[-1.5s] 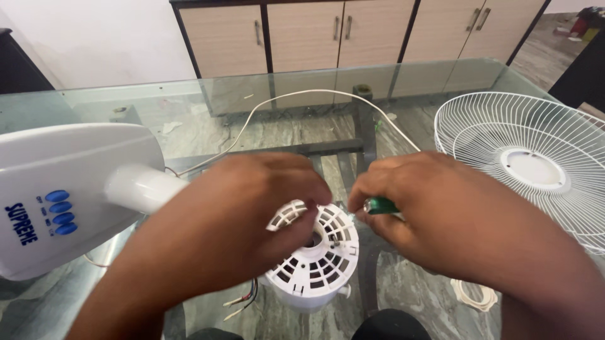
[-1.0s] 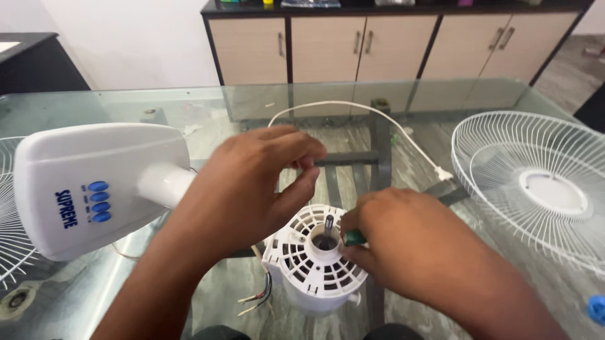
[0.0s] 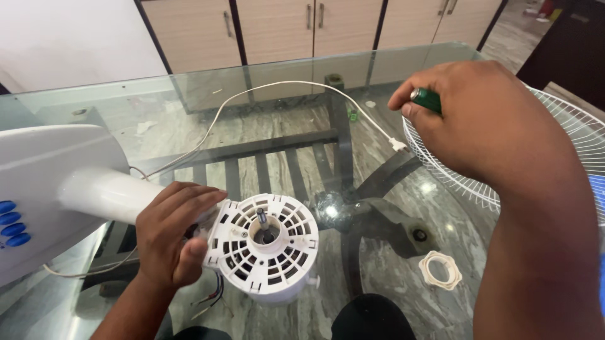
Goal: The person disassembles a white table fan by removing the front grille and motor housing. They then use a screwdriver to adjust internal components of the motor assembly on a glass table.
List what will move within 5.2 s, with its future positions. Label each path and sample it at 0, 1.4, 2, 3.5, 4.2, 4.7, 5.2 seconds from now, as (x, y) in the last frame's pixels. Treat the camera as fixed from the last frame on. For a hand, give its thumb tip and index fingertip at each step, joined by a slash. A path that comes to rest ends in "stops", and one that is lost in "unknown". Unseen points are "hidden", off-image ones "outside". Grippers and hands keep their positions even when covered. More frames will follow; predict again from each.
white table fan body with motor housing: (123, 198) (123, 206) (136, 210) (105, 227) (94, 238) (85, 249) (78, 246)
green-handled screwdriver: (425, 98) (392, 169) (390, 173) (370, 156) (352, 195) (337, 192) (274, 128)
left hand: (204, 236)/(219, 196) (256, 296)/(223, 201) (241, 248)/(236, 210) (222, 267)/(220, 201) (230, 263)/(235, 200) (233, 254)/(232, 202) (249, 263)/(228, 201)
right hand: (411, 113)/(402, 105) (378, 183)/(379, 177) (382, 189)/(380, 181) (367, 166)/(362, 155) (355, 179)/(339, 172) (316, 207)/(315, 184) (269, 150)/(262, 81)

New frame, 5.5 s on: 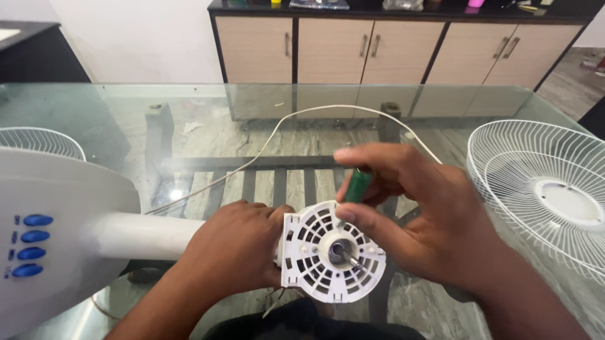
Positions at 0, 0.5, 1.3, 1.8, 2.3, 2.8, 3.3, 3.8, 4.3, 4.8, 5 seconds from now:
green-handled screwdriver: (356, 189) (361, 197) (357, 209) (359, 237) (346, 226) (359, 206) (372, 206) (384, 206) (392, 210) (387, 225) (387, 228)
left hand: (294, 283)/(283, 225) (289, 283)/(285, 231) (295, 289)/(282, 230) (298, 291)/(276, 230) (292, 289)/(278, 232) (290, 282)/(280, 233) (300, 296)/(277, 238) (298, 290)/(279, 237) (294, 284)/(277, 235) (296, 290)/(279, 233) (295, 289)/(280, 229)
right hand: (344, 211)/(346, 153) (352, 219)/(355, 167) (347, 224)/(343, 192) (356, 226)/(340, 222) (334, 243)/(328, 212) (347, 218)/(333, 199) (371, 214)/(360, 242) (398, 179)/(378, 190) (371, 225)/(383, 207) (369, 237)/(379, 221) (368, 242)/(377, 219)

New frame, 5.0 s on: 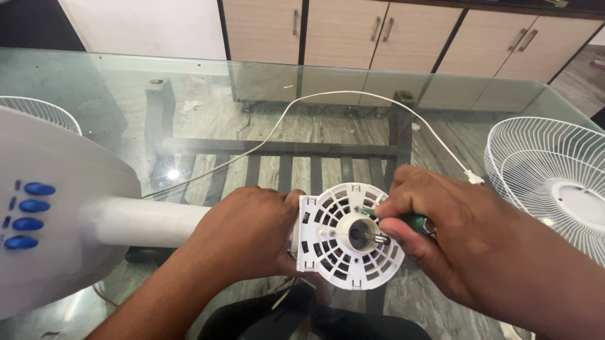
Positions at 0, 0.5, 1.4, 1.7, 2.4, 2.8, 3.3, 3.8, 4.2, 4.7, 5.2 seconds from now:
green-handled screwdriver: (406, 221) (400, 220) (388, 210) (383, 206) (376, 218) (383, 205) (394, 197) (386, 209) (384, 219) (381, 212) (381, 211)
right hand: (386, 235)/(396, 211) (388, 245)/(367, 179) (374, 254)/(352, 199) (373, 220)/(381, 178) (366, 237)/(373, 199) (372, 213)/(379, 188) (378, 208)/(392, 177) (376, 225)/(390, 193) (381, 232)/(384, 204) (376, 227)/(388, 201) (373, 231)/(385, 196)

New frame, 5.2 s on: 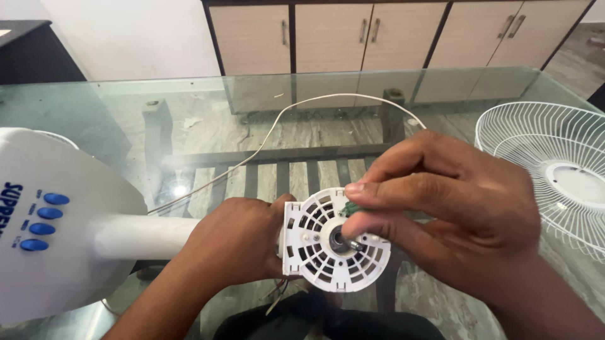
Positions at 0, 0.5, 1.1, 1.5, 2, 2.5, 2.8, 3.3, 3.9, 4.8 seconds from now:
right hand: (347, 228)/(353, 193) (347, 228)/(343, 202) (360, 227)/(348, 213) (357, 214)/(347, 185) (359, 207)/(346, 181) (352, 220)/(338, 192) (349, 228)/(345, 201) (353, 234)/(350, 204) (359, 233)/(345, 214) (349, 230)/(344, 207)

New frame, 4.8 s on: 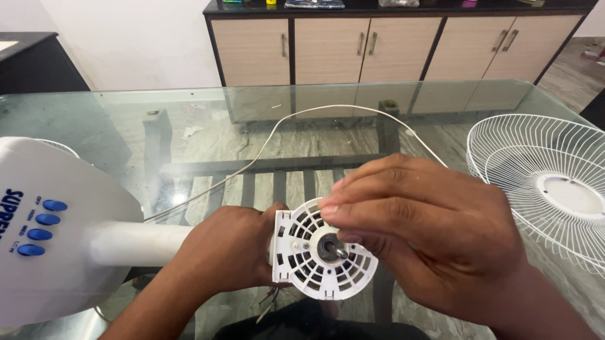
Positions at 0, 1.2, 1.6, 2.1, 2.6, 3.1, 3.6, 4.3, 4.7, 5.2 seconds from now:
left hand: (284, 281)/(278, 227) (286, 277)/(282, 221) (286, 280)/(283, 221) (289, 279)/(284, 218) (289, 277)/(283, 221) (289, 278)/(281, 222) (290, 280)/(288, 219) (289, 283)/(280, 226) stops
right hand: (335, 238)/(330, 216) (345, 246)/(348, 230) (349, 243)/(345, 226) (345, 234)/(339, 216) (346, 229)/(340, 213) (339, 251)/(335, 220) (336, 251)/(332, 222) (356, 234)/(346, 222) (352, 228)/(330, 216) (340, 257)/(337, 236)

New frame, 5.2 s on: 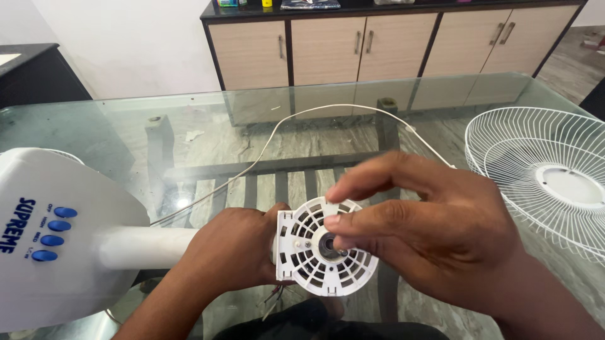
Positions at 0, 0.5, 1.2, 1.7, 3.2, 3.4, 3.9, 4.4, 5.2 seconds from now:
right hand: (339, 251)/(335, 230) (335, 253)/(336, 224) (335, 230)/(333, 201) (338, 235)/(337, 216) (335, 245)/(336, 217) (348, 237)/(340, 208) (345, 237)/(337, 209) (346, 239)/(332, 209) (339, 237)/(327, 213)

